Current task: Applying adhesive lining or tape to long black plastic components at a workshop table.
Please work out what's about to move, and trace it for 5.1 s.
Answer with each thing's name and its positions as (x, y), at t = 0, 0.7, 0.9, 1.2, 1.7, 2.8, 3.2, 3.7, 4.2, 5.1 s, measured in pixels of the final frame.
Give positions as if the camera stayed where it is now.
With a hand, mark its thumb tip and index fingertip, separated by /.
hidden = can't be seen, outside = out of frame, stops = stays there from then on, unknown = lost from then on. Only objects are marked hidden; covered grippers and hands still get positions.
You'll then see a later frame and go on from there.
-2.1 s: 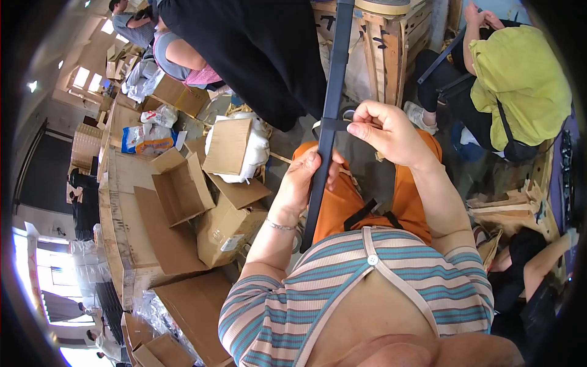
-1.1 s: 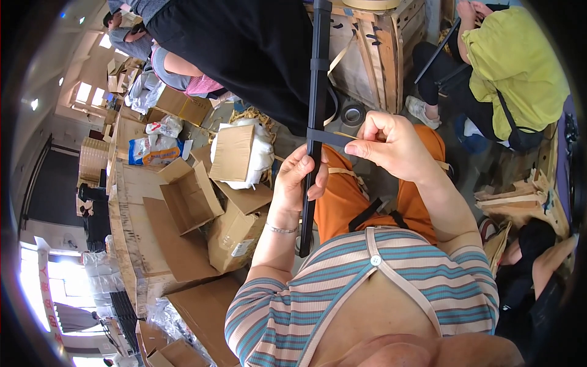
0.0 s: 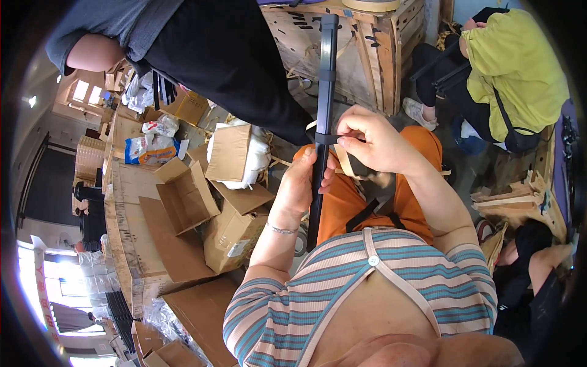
long black plastic bar with tape bands: (324, 124) (320, 126) (342, 107) (328, 118) (343, 122) (328, 141) (317, 127) (320, 120) (319, 126) (323, 119)
black foam tape strip with yellow backing: (341, 141) (338, 143) (358, 133) (344, 141) (362, 137) (352, 150) (350, 152) (354, 146) (351, 152) (337, 148)
left hand: (307, 146)/(329, 164) (318, 147)/(328, 166) (326, 163)/(338, 178) (320, 139)/(334, 166) (345, 180)/(352, 192) (345, 187)/(345, 181) (342, 157)/(341, 152) (341, 157)/(341, 149) (340, 171)/(340, 166) (338, 175)/(336, 167)
right hand: (343, 135)/(344, 135) (332, 143)/(335, 143) (352, 125)/(356, 130) (326, 131)/(325, 119) (347, 124)/(346, 110) (358, 155)/(349, 151) (362, 159)/(348, 152) (364, 152)/(351, 141) (358, 157)/(352, 148) (334, 149)/(342, 149)

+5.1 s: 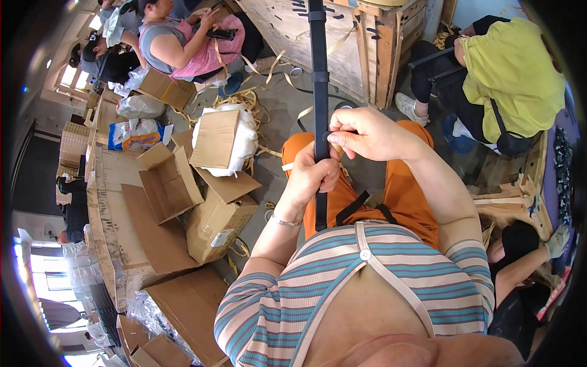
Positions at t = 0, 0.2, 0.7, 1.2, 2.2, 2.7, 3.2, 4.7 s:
long black plastic bar with tape bands: (321, 106) (322, 105) (323, 105) (328, 104) (330, 96) (325, 86) (319, 82) (306, 76)
black foam tape strip with yellow backing: (336, 136) (336, 135) (338, 137) (342, 133) (337, 114) (336, 121) (335, 113) (321, 108)
left hand: (334, 164)/(333, 156) (335, 165)/(334, 155) (337, 164)/(335, 156) (338, 164)/(338, 157) (313, 136)/(323, 143) (320, 136)/(318, 135) (307, 138)/(318, 142) (294, 132)/(306, 136)
right hand: (333, 138)/(341, 138) (332, 138)/(340, 138) (334, 140)/(341, 140) (334, 138)/(336, 136) (332, 113)/(340, 118) (334, 115)/(358, 118) (331, 120)/(344, 118) (318, 116)/(322, 115)

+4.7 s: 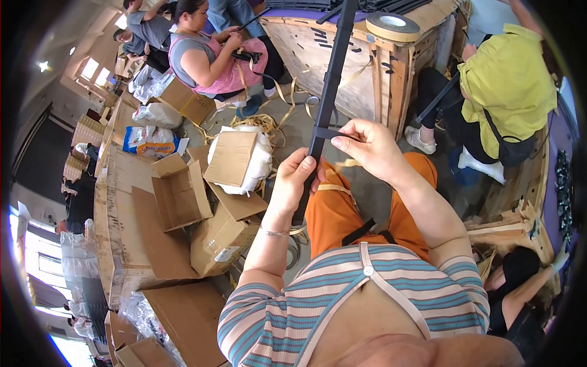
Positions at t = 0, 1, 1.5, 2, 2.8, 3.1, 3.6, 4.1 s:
long black plastic bar with tape bands: (327, 106) (337, 103) (342, 114) (339, 116) (345, 115) (340, 106) (347, 99) (364, 98)
black foam tape strip with yellow backing: (338, 135) (348, 134) (350, 145) (355, 153) (347, 152) (362, 150) (365, 145) (381, 142)
left hand: (312, 155)/(322, 160) (317, 151)/(331, 158) (316, 148)/(337, 169) (314, 157)/(325, 192) (317, 157)/(325, 196) (314, 147)/(322, 188) (327, 136)/(329, 171) (350, 186)/(354, 190)
right hand: (335, 142)/(338, 142) (345, 140)/(351, 141) (348, 150)/(359, 153) (350, 155)/(361, 154) (332, 158)/(328, 156) (350, 130)/(335, 126) (358, 126)/(336, 109) (368, 111)/(359, 93)

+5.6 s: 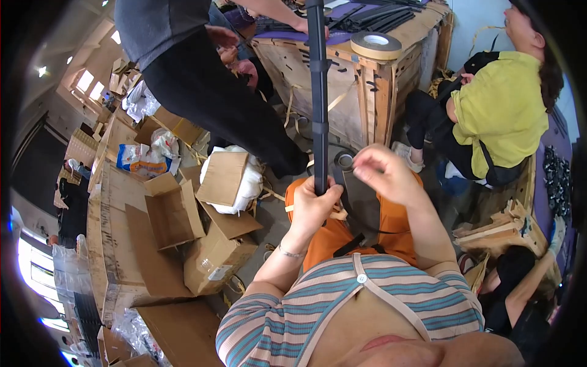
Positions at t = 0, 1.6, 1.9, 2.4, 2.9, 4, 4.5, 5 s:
long black plastic bar with tape bands: (320, 110) (340, 125) (341, 124) (344, 119) (342, 118) (352, 117) (340, 117) (340, 118)
black foam tape strip with yellow backing: (347, 183) (346, 163) (345, 164) (347, 158) (344, 157) (354, 165) (353, 170) (349, 176)
left hand: (339, 185)/(335, 188) (323, 172)/(339, 166) (323, 172)/(338, 170) (323, 175)/(340, 169) (335, 175)/(326, 172) (331, 173)/(348, 184) (319, 166)/(319, 195) (321, 195)/(312, 208)
right hand: (358, 173)/(358, 167) (344, 161)/(346, 158) (343, 162)/(345, 159) (339, 163)/(338, 164) (338, 161)/(345, 158) (357, 166)/(368, 170) (361, 174)/(373, 180) (353, 177)/(368, 181)

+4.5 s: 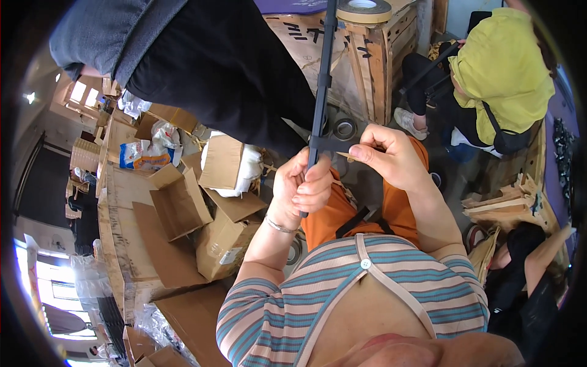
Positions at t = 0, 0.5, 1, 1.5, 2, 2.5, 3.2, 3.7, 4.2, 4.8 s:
long black plastic bar with tape bands: (323, 90) (321, 91) (328, 81) (324, 90) (332, 73) (342, 74) (322, 79) (323, 79) (316, 86) (292, 83)
black foam tape strip with yellow backing: (344, 146) (339, 154) (352, 147) (350, 147) (345, 142) (361, 149) (336, 131) (334, 125) (372, 167) (346, 123)
left hand: (305, 145)/(307, 177) (305, 179)/(299, 192) (311, 156)/(310, 176) (311, 173)/(308, 182) (316, 176)/(312, 183) (319, 140)/(345, 170) (309, 126)/(326, 143) (318, 126)/(327, 139) (287, 124)/(322, 161) (320, 112)/(312, 139)
right hand: (353, 150)/(367, 156) (343, 155)/(361, 158) (363, 153)/(381, 158) (358, 149)/(379, 153) (343, 146)/(349, 141) (339, 117)/(330, 120) (334, 132)/(338, 132) (333, 130)/(336, 132) (342, 143)/(346, 145) (344, 111)/(342, 117)

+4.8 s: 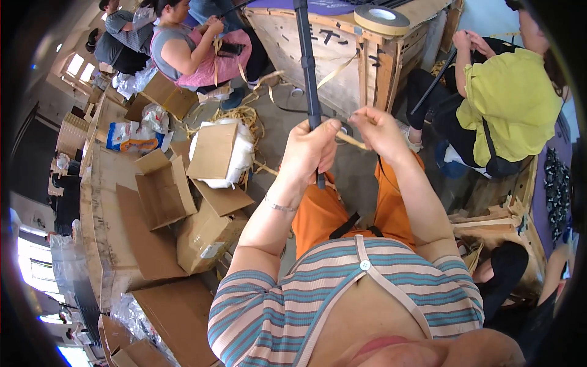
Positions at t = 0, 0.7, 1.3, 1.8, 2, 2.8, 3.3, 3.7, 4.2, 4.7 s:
long black plastic bar with tape bands: (310, 83) (311, 11) outside (309, 2) stops
long black plastic bar: hidden hidden hidden outside outside outside (278, 42) (307, 75) (297, 104) (268, 115)
black foam tape strip with yellow backing: (354, 130) (355, 140) (346, 140) (347, 139) (349, 138) (352, 140) (362, 127) (349, 108) (325, 138) (309, 141)
left hand: (333, 116)/(321, 142) (290, 30)/(298, 45) outside/(291, 2) (369, 1)/outside outside (293, 46)/(296, 51) (283, 83)/(309, 91) (322, 119)/(318, 118) (329, 151)/(324, 153) (311, 146)/(307, 151)
right hand: (351, 117)/(348, 123) (344, 134)/(344, 137) (341, 139)/(341, 143) (344, 138)/(344, 142) (345, 137)/(344, 141) (343, 139)/(346, 141) (363, 131)/(356, 127) (348, 113)/(336, 93) (333, 108)/(322, 108) (314, 129)/(318, 121)

